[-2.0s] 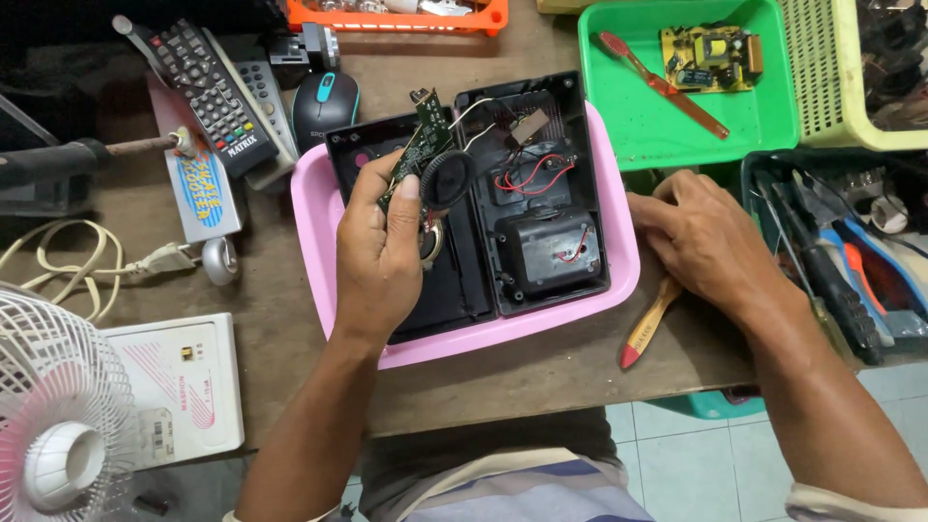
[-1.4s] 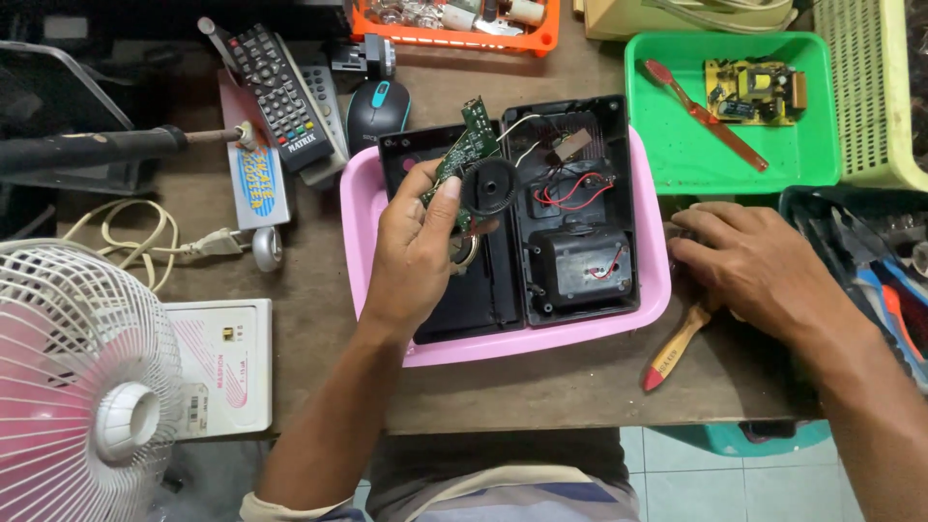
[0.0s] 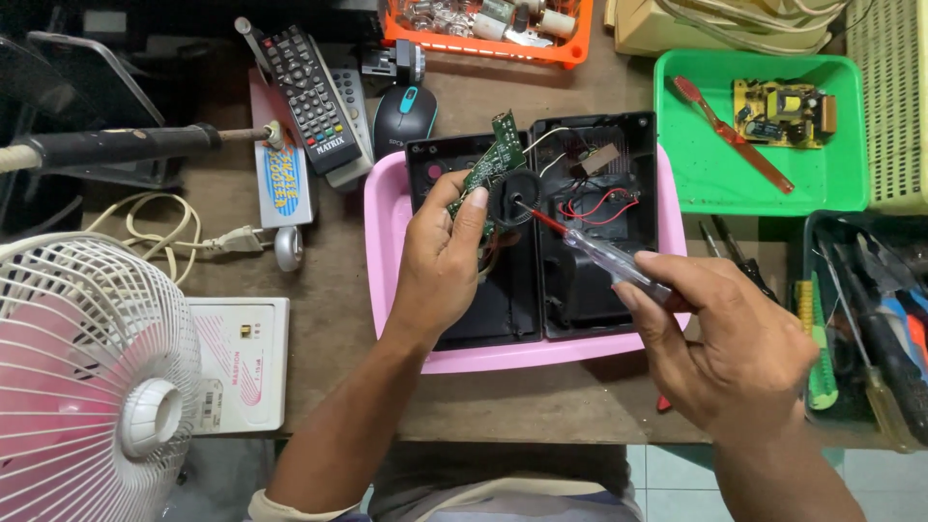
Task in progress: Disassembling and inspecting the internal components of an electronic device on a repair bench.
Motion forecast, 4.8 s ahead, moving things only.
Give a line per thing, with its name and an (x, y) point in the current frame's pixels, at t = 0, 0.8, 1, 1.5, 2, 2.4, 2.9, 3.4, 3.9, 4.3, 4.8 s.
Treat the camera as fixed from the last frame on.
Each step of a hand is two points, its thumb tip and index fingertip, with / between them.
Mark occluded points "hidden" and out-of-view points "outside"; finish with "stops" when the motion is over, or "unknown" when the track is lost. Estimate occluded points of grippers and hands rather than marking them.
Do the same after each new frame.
green circuit board with black dial wheel: (494, 174) (499, 178) (499, 179) (500, 179) (501, 176) (512, 178) (518, 182) (551, 181) (551, 202) (546, 203) (568, 217)
clear-handled screwdriver with red shaft: (597, 252) (596, 251) (585, 255) (580, 245) (731, 263) (749, 290) (706, 306) hidden hidden hidden hidden
left hand: (480, 193)/(503, 181) (484, 196)/(506, 186) (485, 195)/(504, 185) (485, 196)/(504, 184) (485, 196)/(501, 185) (494, 196)/(514, 184) (496, 195)/(512, 184) (526, 194)/(542, 167) (541, 245)/(544, 179) (534, 242)/(545, 187) (537, 248)/(567, 221)
right hand: (627, 288)/(647, 260) (610, 283)/(629, 253) (603, 296)/(611, 262) (641, 287)/(610, 257) (773, 307)/(792, 275) (764, 312)/(778, 298) (698, 316)/(721, 310) (626, 247)/(632, 182) (576, 220)/(581, 186) (574, 221)/(581, 168) (623, 185)/(591, 171)

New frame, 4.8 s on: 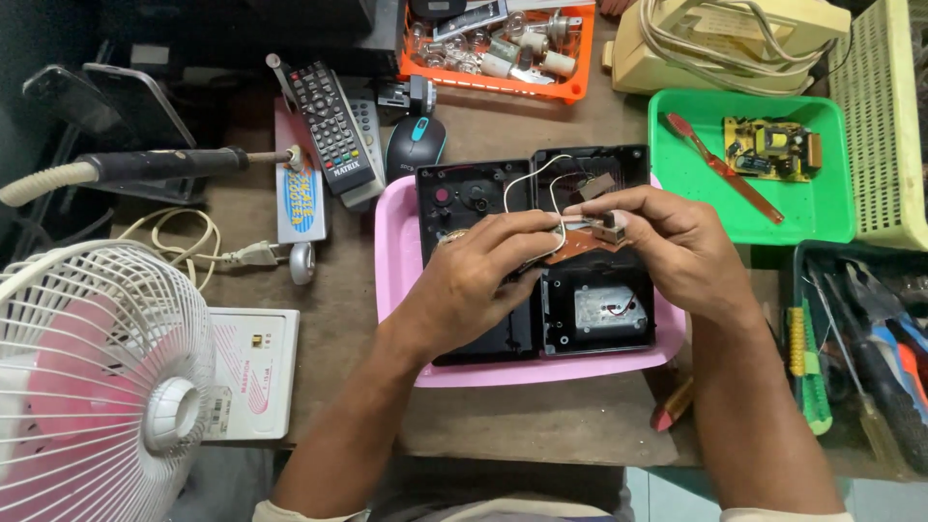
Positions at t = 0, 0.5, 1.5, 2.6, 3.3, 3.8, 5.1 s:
green circuit board with black dial wheel: (563, 239) (567, 248) (569, 249) (575, 261) (577, 265) (577, 260) (571, 249)
left hand: (534, 267)/(561, 242) (537, 261)/(566, 247) (543, 268)/(572, 247) (548, 271)/(578, 258) (547, 276)/(572, 268) (549, 271)/(577, 257) (541, 263)/(561, 251)
right hand: (614, 211)/(585, 198) (593, 228)/(588, 202) (594, 239)/(577, 225) (602, 243)/(576, 234) (604, 248)/(581, 239) (604, 242)/(581, 243) (607, 290)/(574, 227)

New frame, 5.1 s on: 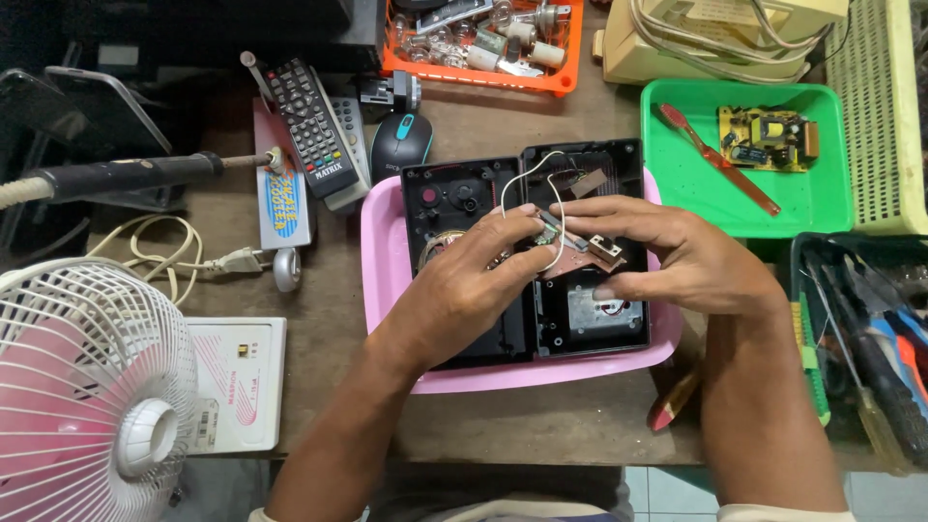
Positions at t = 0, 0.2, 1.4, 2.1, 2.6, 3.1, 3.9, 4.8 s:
green circuit board with black dial wheel: (561, 249) (559, 248) (529, 230) (501, 221) (485, 220) (487, 214) stops
left hand: (531, 264)/(550, 252) (537, 265)/(543, 246) (508, 241)/(530, 234) (476, 216)/(501, 216) (469, 203)/(506, 216) (466, 199)/(500, 213) (470, 204)/(501, 194) (463, 207)/(498, 184)
right hand: (599, 290)/(564, 226) (593, 274)/(563, 225) (562, 222)/(568, 239) (543, 184)/(536, 189) (503, 279)/(510, 185) (492, 272)/(519, 197) (484, 273)/(520, 200) (491, 271)/(521, 195)

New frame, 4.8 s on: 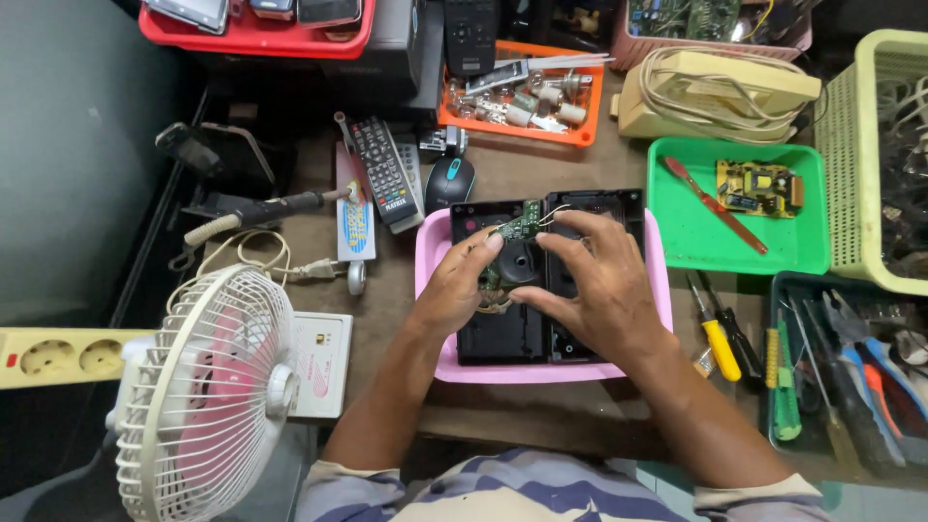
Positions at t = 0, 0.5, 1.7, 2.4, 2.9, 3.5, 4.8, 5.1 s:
right hand: (516, 289)/(540, 237) (544, 317)/(545, 268) (538, 313)/(522, 271) (547, 298)/(523, 244) (521, 314)/(495, 256) (559, 326)/(524, 278) (532, 302)/(503, 239) (525, 304)/(494, 240)

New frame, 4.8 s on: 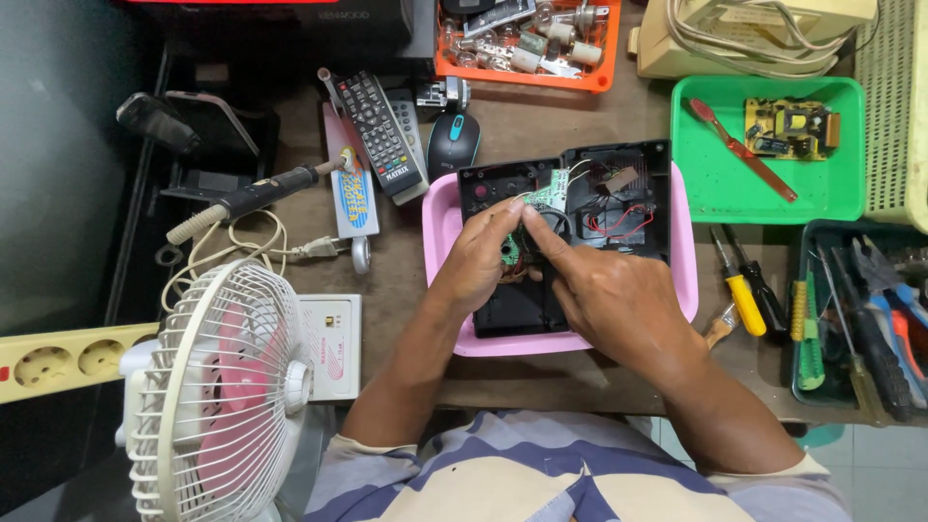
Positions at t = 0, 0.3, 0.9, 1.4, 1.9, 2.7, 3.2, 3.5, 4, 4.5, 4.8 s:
right hand: (562, 276)/(527, 209) (556, 279)/(519, 212) (584, 306)/(532, 256) (599, 301)/(552, 254) (592, 297)/(549, 247) (595, 269)/(558, 222) (580, 293)/(548, 243) (560, 302)/(535, 252) (541, 302)/(518, 248) (528, 298)/(508, 237) (530, 300)/(508, 238)

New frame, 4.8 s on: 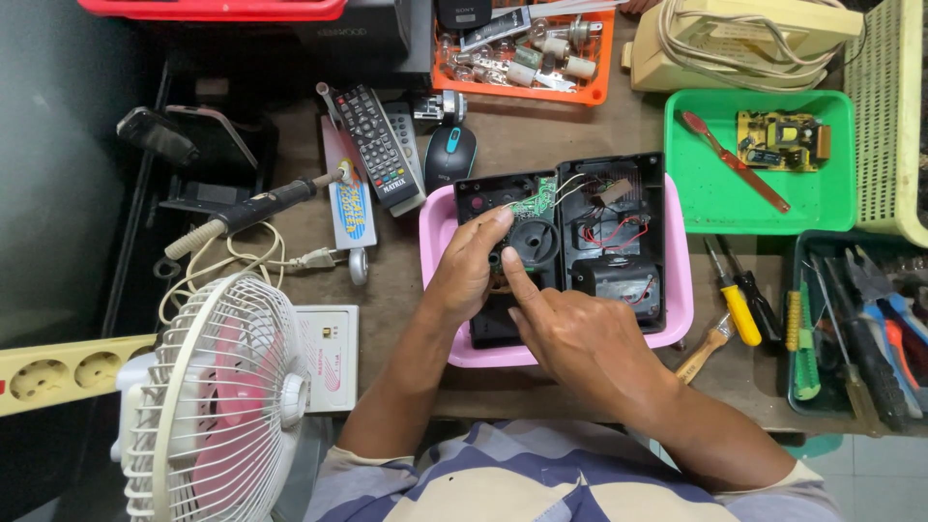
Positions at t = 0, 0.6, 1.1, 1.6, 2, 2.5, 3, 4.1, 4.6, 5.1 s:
green circuit board with black dial wheel: (526, 229) (527, 230) (529, 229) (534, 226) (528, 219) (544, 237) (563, 234) (548, 217) (532, 235) (535, 234)
left hand: (507, 214)/(526, 211) (506, 212)/(530, 205) (513, 210)/(541, 209) (520, 209)/(545, 207) (515, 202)/(533, 219) (543, 217)/(530, 248) (561, 214)/(530, 240) (543, 191)/(552, 217) (533, 211)/(545, 231) (530, 209)/(551, 225)
right hand: (525, 311)/(503, 250) (560, 315)/(526, 262) (587, 299)/(553, 256) (586, 290)/(563, 236) (636, 306)/(630, 242) (663, 346)/(639, 294) (674, 358)/(654, 309) (555, 259)/(566, 207) (546, 270)/(553, 218) (541, 273)/(555, 221)

